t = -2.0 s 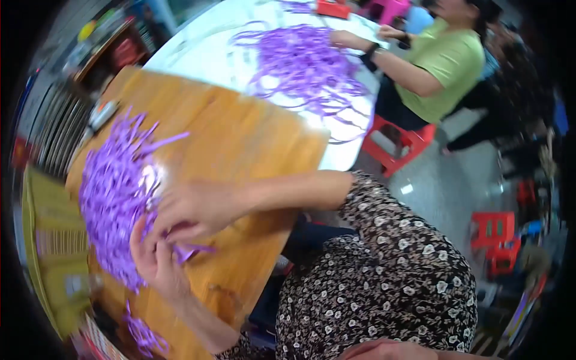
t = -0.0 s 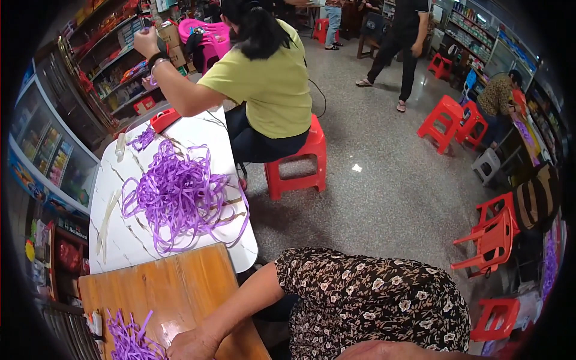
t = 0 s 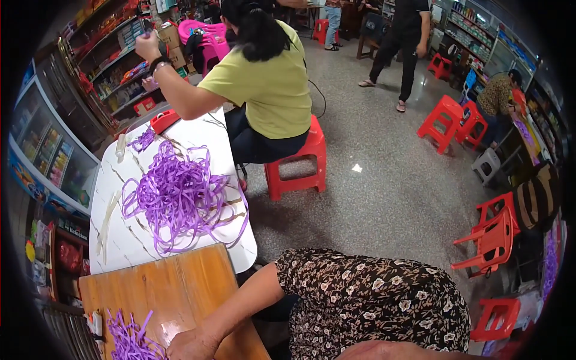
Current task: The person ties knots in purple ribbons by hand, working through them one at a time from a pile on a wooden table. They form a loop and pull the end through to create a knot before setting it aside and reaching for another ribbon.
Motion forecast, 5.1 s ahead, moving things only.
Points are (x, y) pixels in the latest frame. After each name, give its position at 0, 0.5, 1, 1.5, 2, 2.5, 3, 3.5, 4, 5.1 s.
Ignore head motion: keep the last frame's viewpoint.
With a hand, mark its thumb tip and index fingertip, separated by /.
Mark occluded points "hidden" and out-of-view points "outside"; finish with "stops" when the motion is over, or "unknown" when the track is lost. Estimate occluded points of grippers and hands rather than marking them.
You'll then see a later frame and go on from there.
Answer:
purple ribbon: hidden hidden outside outside (185, 357) (181, 350) (182, 350) (184, 348) (185, 352) outside
left hand: outside outside outside/(184, 359) outside outside outside outside outside outside outside
right hand: outside outside outside outside/(191, 359) (187, 345)/(186, 340) (185, 325)/(183, 321) (189, 328)/(188, 326) (190, 320)/(190, 315) (196, 332)/(196, 325) (148, 342)/(155, 353)

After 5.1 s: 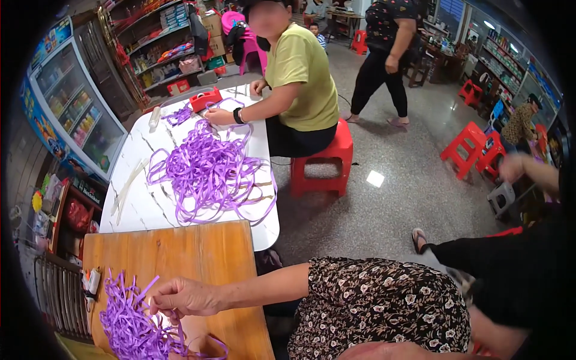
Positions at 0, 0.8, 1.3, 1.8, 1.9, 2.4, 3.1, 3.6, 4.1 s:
purple ribbon: (183, 340) (187, 325) (192, 334) (191, 332) (192, 334) (189, 337) (187, 339) (186, 338) (199, 332)
left hand: (174, 350)/(185, 353) (176, 350)/(185, 350) (174, 353)/(182, 350) (174, 351)/(183, 354) (173, 352)/(181, 353) (173, 352)/(179, 350) (169, 351)/(173, 350) stops
right hand: (154, 299)/(157, 313) (170, 311)/(160, 314) (176, 321)/(162, 322) (176, 319)/(169, 322) (177, 319)/(171, 323) (181, 326)/(172, 328) (180, 315)/(168, 311) (182, 317)/(174, 316) (178, 293)/(165, 287)

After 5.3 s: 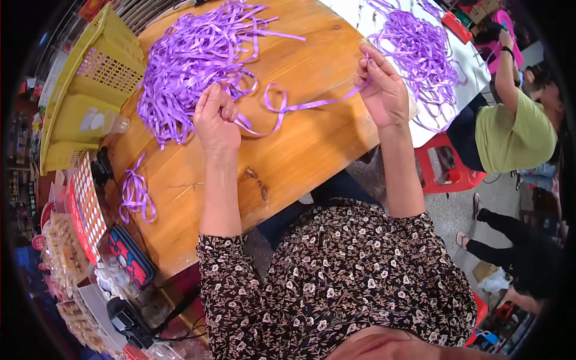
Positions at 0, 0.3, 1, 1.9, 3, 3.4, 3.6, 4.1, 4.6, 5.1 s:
purple ribbon: (283, 109) (292, 100) (283, 112) (296, 138) (284, 81) (297, 75) (299, 74) (310, 102) (307, 103) (305, 113)
left hand: (215, 86)/(222, 85) (216, 81)/(221, 81) (240, 86)/(232, 71) (280, 105)/(287, 99) (224, 103)/(219, 93) (229, 92)/(236, 88) (236, 88)/(241, 82) (223, 94)/(234, 79) (229, 89)/(229, 85) (244, 84)/(246, 88)
right hand: (372, 63)/(365, 47) (365, 67)/(363, 55) (290, 115)/(286, 106) (306, 115)/(309, 105) (372, 103)/(376, 99) (392, 81)/(390, 75) (399, 72)/(395, 61) (386, 71)/(379, 58) (345, 81)/(340, 61) (337, 77)/(331, 70)

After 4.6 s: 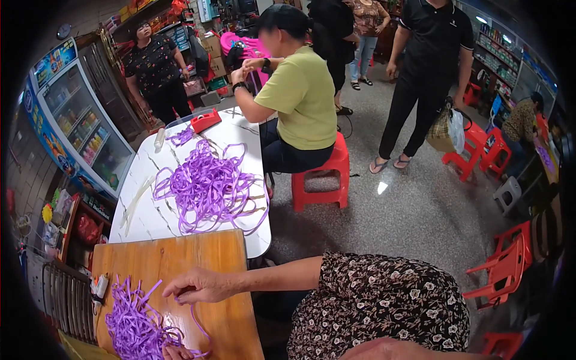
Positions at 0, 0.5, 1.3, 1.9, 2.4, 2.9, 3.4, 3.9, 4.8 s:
purple ribbon: (196, 319) (201, 325) (207, 330) (207, 329) (208, 330) (203, 329) (196, 356) outside outside
left hand: (170, 347)/(168, 345) (170, 340)/(174, 341) (175, 337)/(175, 338) (173, 338)/(175, 338) (174, 339)/(176, 340) (173, 344)/(173, 340) (168, 359)/(166, 356) (160, 358)/(155, 357) (162, 353)/(157, 353)
right hand: (183, 303)/(171, 299) (181, 303)/(176, 303) (188, 317)/(183, 314) (186, 318)/(180, 315) (186, 320)/(181, 318) (178, 327)/(172, 325) (162, 346)/(155, 345) stops

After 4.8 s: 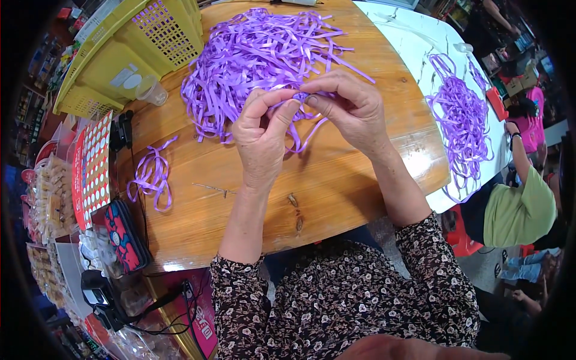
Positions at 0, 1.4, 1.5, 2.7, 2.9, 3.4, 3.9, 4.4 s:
purple ribbon: (298, 139) (312, 141) (312, 141) (314, 137) (313, 138) (311, 138) (306, 138) (290, 143)
left hand: (296, 104)/(294, 94) (288, 115)/(287, 114) (288, 113)/(286, 111) (281, 109)/(282, 108) (281, 109)/(283, 108) (287, 112)/(285, 112) (287, 110)/(288, 113) (258, 100)/(260, 98)
right hand: (312, 102)/(307, 90) (309, 113)/(307, 106) (308, 111)/(305, 103) (308, 115)/(309, 101) (308, 114)/(310, 102) (306, 114)/(316, 106) (301, 112)/(304, 109) (281, 117)/(280, 98)

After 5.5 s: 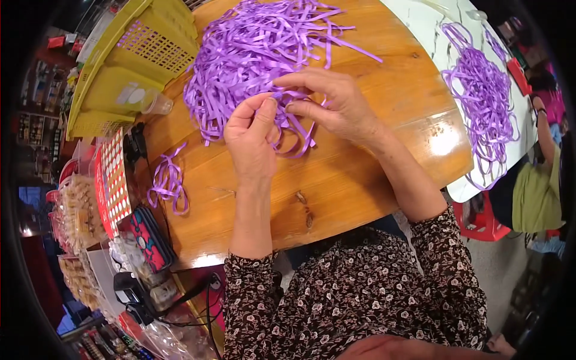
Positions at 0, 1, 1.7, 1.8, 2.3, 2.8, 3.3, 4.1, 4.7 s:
purple ribbon: (301, 133) (297, 127) (305, 132) (305, 130) (307, 130) (315, 131) (306, 134) stops
left hand: (268, 101)/(269, 95) (282, 100)/(281, 88) (274, 104)/(282, 101) (272, 103)/(280, 101) (280, 104)/(283, 101) (283, 101)/(287, 102) (280, 99)/(284, 102) (265, 98)/(271, 101) (272, 105)/(276, 104)
right hand: (293, 106)/(281, 85) (299, 95)/(294, 86) (296, 106)/(295, 98) (294, 107)/(293, 97) (299, 105)/(298, 93) (306, 104)/(314, 96) (288, 100)/(293, 96) (292, 105)/(300, 102) (294, 110)/(300, 101)

